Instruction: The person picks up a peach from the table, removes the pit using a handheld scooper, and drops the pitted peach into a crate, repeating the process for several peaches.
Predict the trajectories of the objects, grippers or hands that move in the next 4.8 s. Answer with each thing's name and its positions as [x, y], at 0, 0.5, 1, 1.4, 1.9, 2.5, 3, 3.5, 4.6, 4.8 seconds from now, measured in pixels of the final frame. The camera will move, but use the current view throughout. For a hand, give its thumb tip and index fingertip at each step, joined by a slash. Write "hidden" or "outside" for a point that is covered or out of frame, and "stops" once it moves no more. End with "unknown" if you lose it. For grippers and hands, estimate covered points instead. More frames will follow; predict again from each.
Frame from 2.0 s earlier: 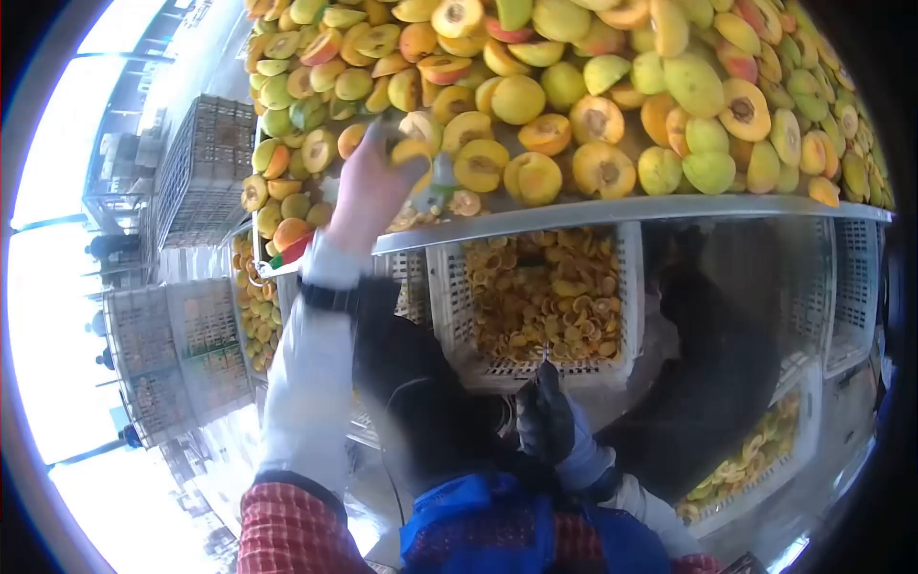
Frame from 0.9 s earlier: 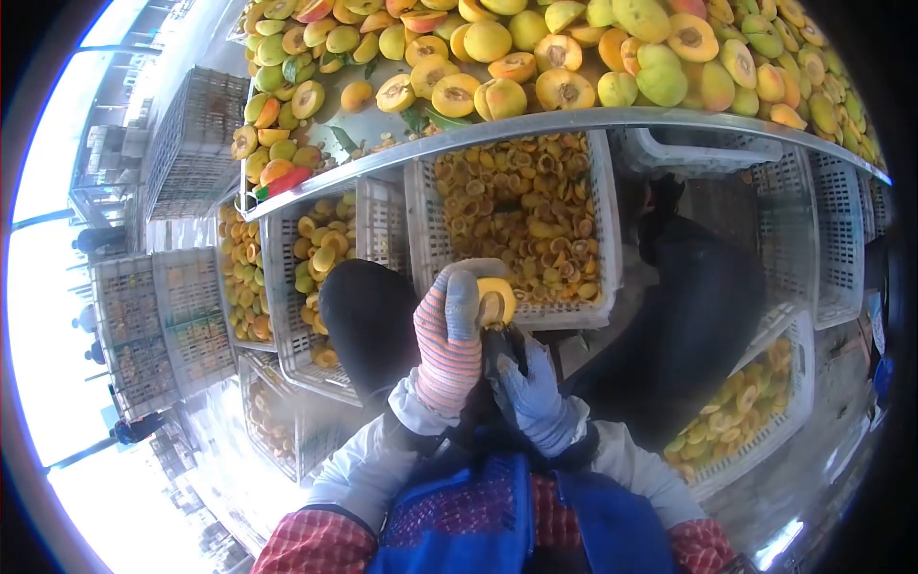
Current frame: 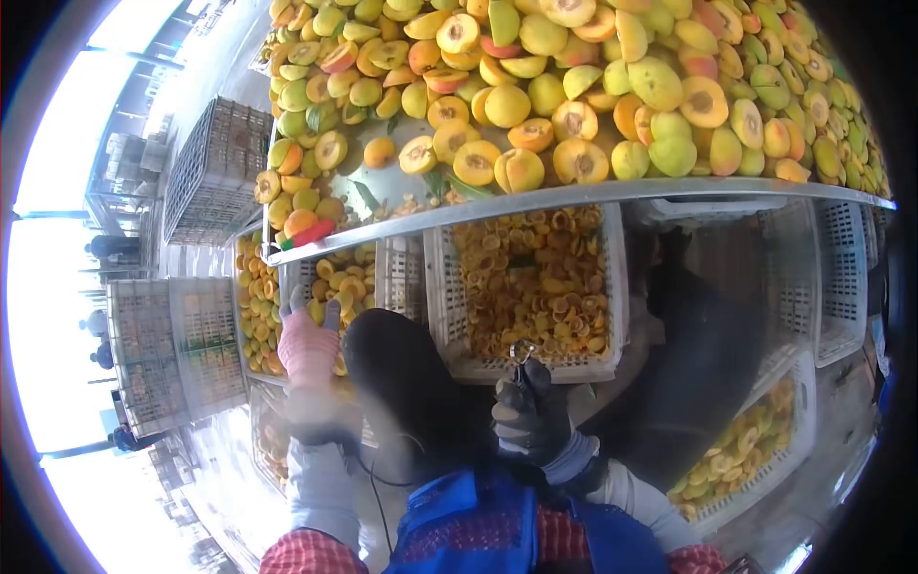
metal pit scooper: [521, 357] [533, 337] [533, 355] [494, 386] [499, 392] [499, 400] [514, 389] [516, 346] [501, 397] [508, 397]
yellow peach half: [417, 155] [435, 184] [497, 359] [480, 365] [487, 367] [499, 368] [430, 372] hidden hidden hidden
small orange peach half: [379, 152] [379, 152] [379, 152] [379, 152] [379, 152] [379, 152] [379, 152] [378, 145] [508, 375] [515, 375]
left hand: [327, 298]/[311, 283] [446, 179]/[424, 152] [495, 357]/[502, 347] [458, 362]/[478, 348] [467, 367]/[480, 348] [496, 361]/[508, 356] [403, 359]/[420, 348] [386, 149]/[360, 132] [494, 352]/[519, 354] [506, 351]/[531, 367]
right hand: [532, 363]/[520, 401] [544, 353]/[515, 378] [500, 386]/[515, 371] [491, 420]/[494, 393] [492, 422]/[490, 395] [505, 425]/[484, 434] [529, 389]/[513, 432] [525, 356]/[501, 386] [505, 413]/[483, 410] [520, 398]/[510, 445]

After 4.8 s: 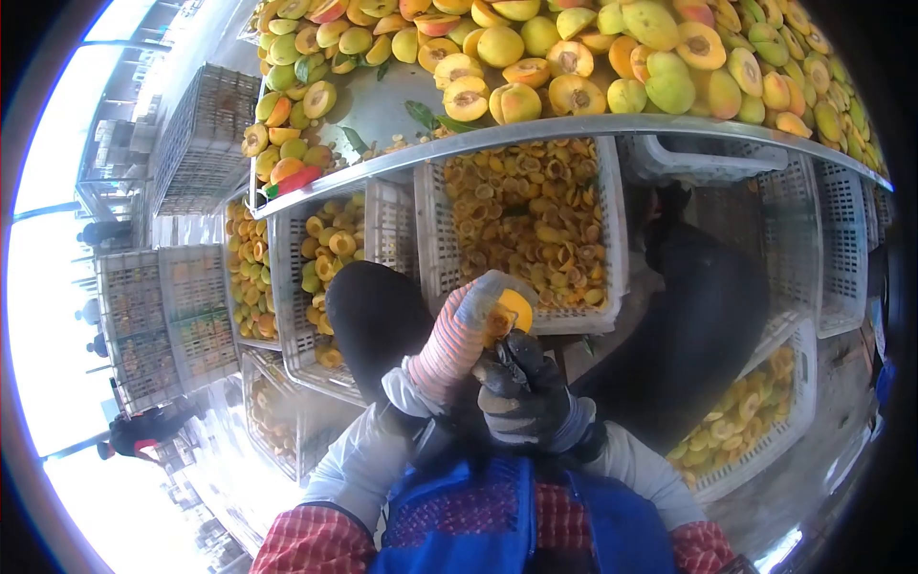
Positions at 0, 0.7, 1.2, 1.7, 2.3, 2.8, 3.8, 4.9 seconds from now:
metal pit scooper: [503, 333] [504, 280] [515, 278] [508, 274] [497, 316] [502, 333] stops
yellow peach half: [320, 99] [321, 96] [399, 110] [460, 228] [482, 304] [490, 321] [495, 310] [503, 312]
left hand: [500, 278]/[528, 300] [339, 90]/[324, 85] [407, 121]/[393, 86] [475, 211]/[451, 174] [475, 280]/[483, 268] [481, 289]/[496, 286] [486, 292]/[502, 287] [511, 300]/[514, 291]
right hand: [516, 334]/[507, 386] [514, 292]/[490, 330] [519, 285]/[493, 319] [517, 319]/[507, 287] [499, 353]/[493, 333] [506, 372]/[501, 337] [510, 360]/[498, 342] [516, 338]/[499, 384]

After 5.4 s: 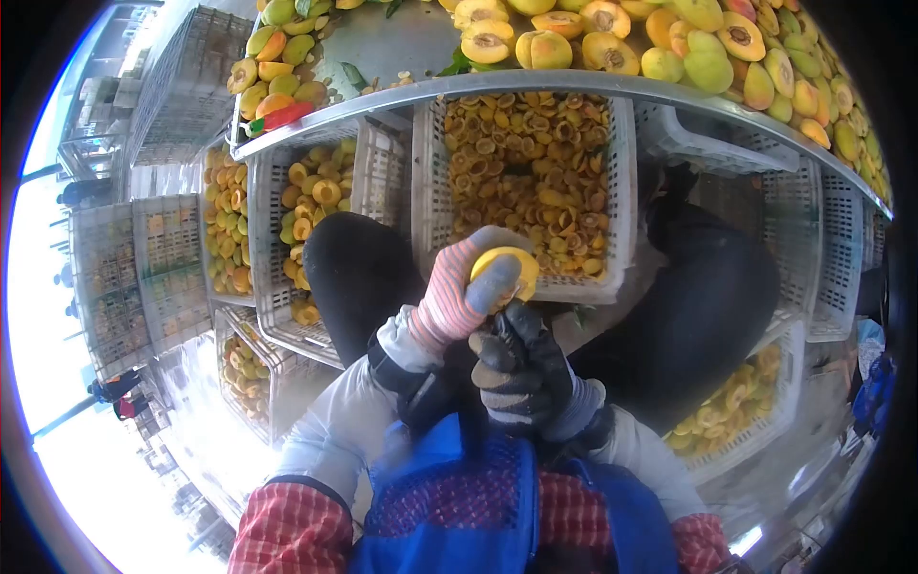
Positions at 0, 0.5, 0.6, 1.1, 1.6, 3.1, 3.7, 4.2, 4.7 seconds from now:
metal pit scooper: [503, 310] [526, 287] [530, 279] [541, 237] [508, 252] [512, 300] [520, 314] [519, 307] [504, 317]
yellow peach half: [506, 276] [374, 264] [292, 236] hidden hidden hidden hidden hidden hidden
yellow peach half: [488, 40] [488, 40] [488, 40] [493, 31] [506, 227] [512, 271] [532, 281] [520, 279] [517, 285]
left hand: [515, 262]/[523, 253] [340, 247]/[351, 230] [297, 226]/[282, 214] [508, 41]/[478, 19] [504, 193]/[519, 196] [493, 242]/[507, 237] [526, 244]/[540, 248] [531, 255]/[535, 266] [519, 261]/[527, 272]
right hand: [517, 304]/[504, 357] [541, 285]/[526, 335] [540, 281]/[526, 326] [549, 250]/[522, 284] [513, 290]/[502, 268] [505, 332]/[509, 298] [521, 334]/[510, 310] [533, 314]/[508, 364] [518, 314]/[509, 364]

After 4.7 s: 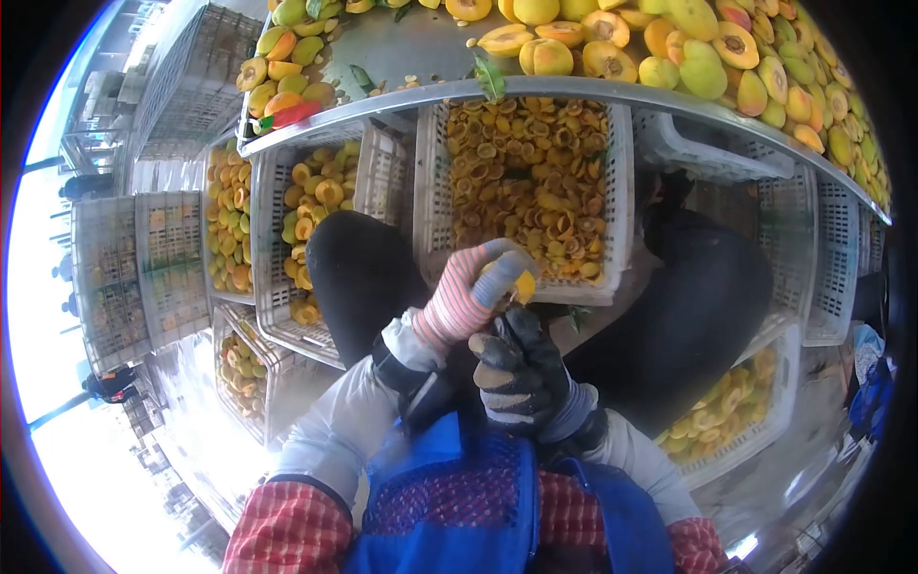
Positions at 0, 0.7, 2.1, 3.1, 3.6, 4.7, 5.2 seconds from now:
metal pit scooper: [503, 310] [520, 260] [504, 278] [532, 289] [532, 252] [560, 224] [528, 250]
yellow peach half: [505, 39] [505, 39] [499, 248] [432, 256] hidden hidden hidden
yellow peach half: hidden hidden hidden hidden hidden [498, 55] [523, 228]
left hand: [518, 257]/[526, 269] [346, 153]/[338, 143] [480, 215]/[504, 220] [431, 252]/[429, 232] [659, 51]/[650, 10] [521, 69]/[499, 51] [503, 193]/[526, 202]
right hand: [517, 308]/[508, 354] [529, 268]/[513, 312] [499, 303]/[494, 293] [545, 289]/[540, 339] [539, 256]/[509, 291] [562, 252]/[531, 258] [525, 283]/[513, 267]

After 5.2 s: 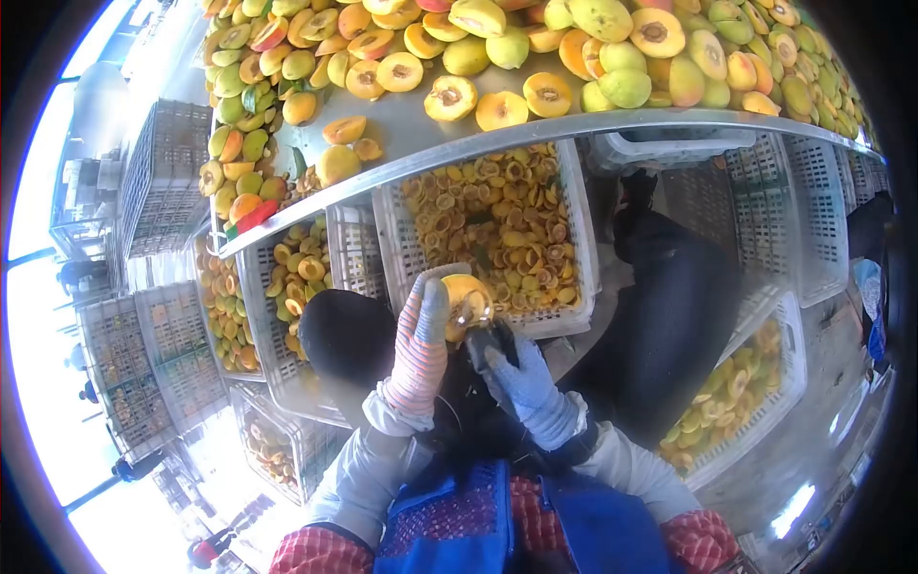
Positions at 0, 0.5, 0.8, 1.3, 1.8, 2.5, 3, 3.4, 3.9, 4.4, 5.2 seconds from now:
metal pit scooper: [478, 317] [475, 343] [480, 341] [467, 347] [503, 321] [476, 365] [481, 362] [491, 355] [489, 352] [489, 357] [484, 366]
yellow peach half: [463, 304] [474, 324] [480, 321] [449, 339] [462, 340] [458, 350] [467, 346] [481, 339] [474, 339] [485, 339] [468, 350]
left hand: [436, 281]/[465, 276] [452, 294]/[470, 300] [459, 300]/[472, 295] [422, 317]/[449, 305] [455, 330]/[464, 317] [428, 337]/[451, 317] [434, 342]/[456, 315] [459, 328]/[474, 315] [448, 333]/[465, 312] [462, 317]/[486, 315] [478, 326]/[493, 330]
right hand: [479, 349]/[468, 334] [472, 375]/[473, 357] [480, 370]/[478, 343] [480, 372]/[477, 343] [479, 357]/[497, 337] [477, 396]/[490, 373] [479, 395]/[488, 353] [488, 384]/[482, 360] [484, 386]/[489, 350] [493, 381]/[483, 365] [495, 366]/[483, 390]

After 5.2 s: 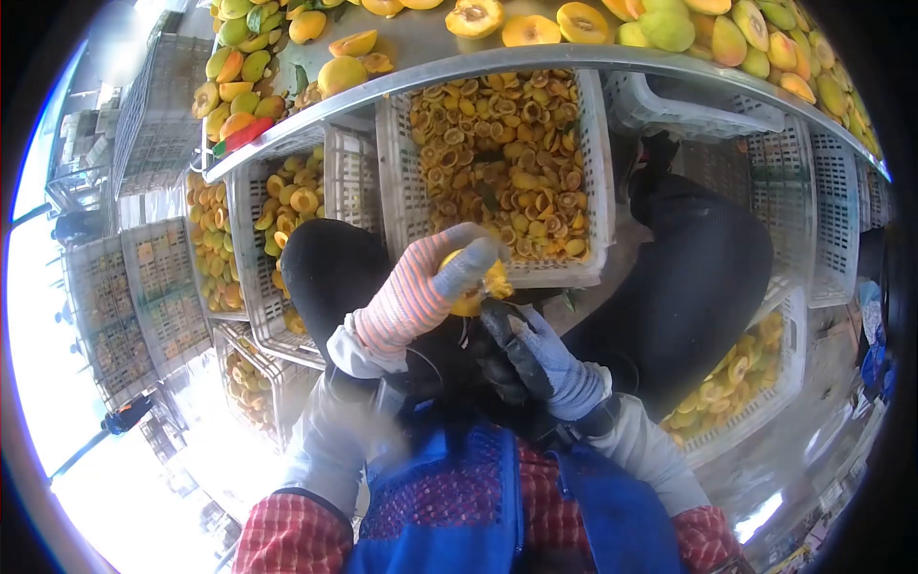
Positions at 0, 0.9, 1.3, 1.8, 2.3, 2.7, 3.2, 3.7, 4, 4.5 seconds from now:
metal pit scooper: [489, 303] [483, 312] [481, 315] [475, 322] [484, 324] [480, 328] [494, 306] [491, 262] [515, 225] [503, 201]
yellow peach half: [473, 280] [483, 279] [485, 279] [487, 286] [496, 291] [499, 295] [304, 301] hidden hidden hidden
whole yellow peach: [343, 76] [343, 76] [343, 76] [343, 76] [343, 76] [343, 76] [343, 76] [350, 68] [400, 113] [469, 245]
left hand: [490, 248]/[504, 260] [506, 263]/[504, 252] [508, 268]/[508, 259] [492, 262]/[509, 277] [492, 264]/[508, 275] [491, 257]/[518, 276] [263, 285]/[296, 260] [361, 70]/[319, 72] [405, 87]/[393, 69] [480, 261]/[473, 190]
right hand: [502, 304]/[484, 332] [498, 306]/[484, 355] [498, 301]/[490, 345] [492, 309]/[472, 353] [497, 313]/[493, 367] [500, 313]/[498, 374] [506, 299]/[483, 349] [499, 272]/[472, 309] [518, 230]/[482, 273] [501, 239]/[487, 236]

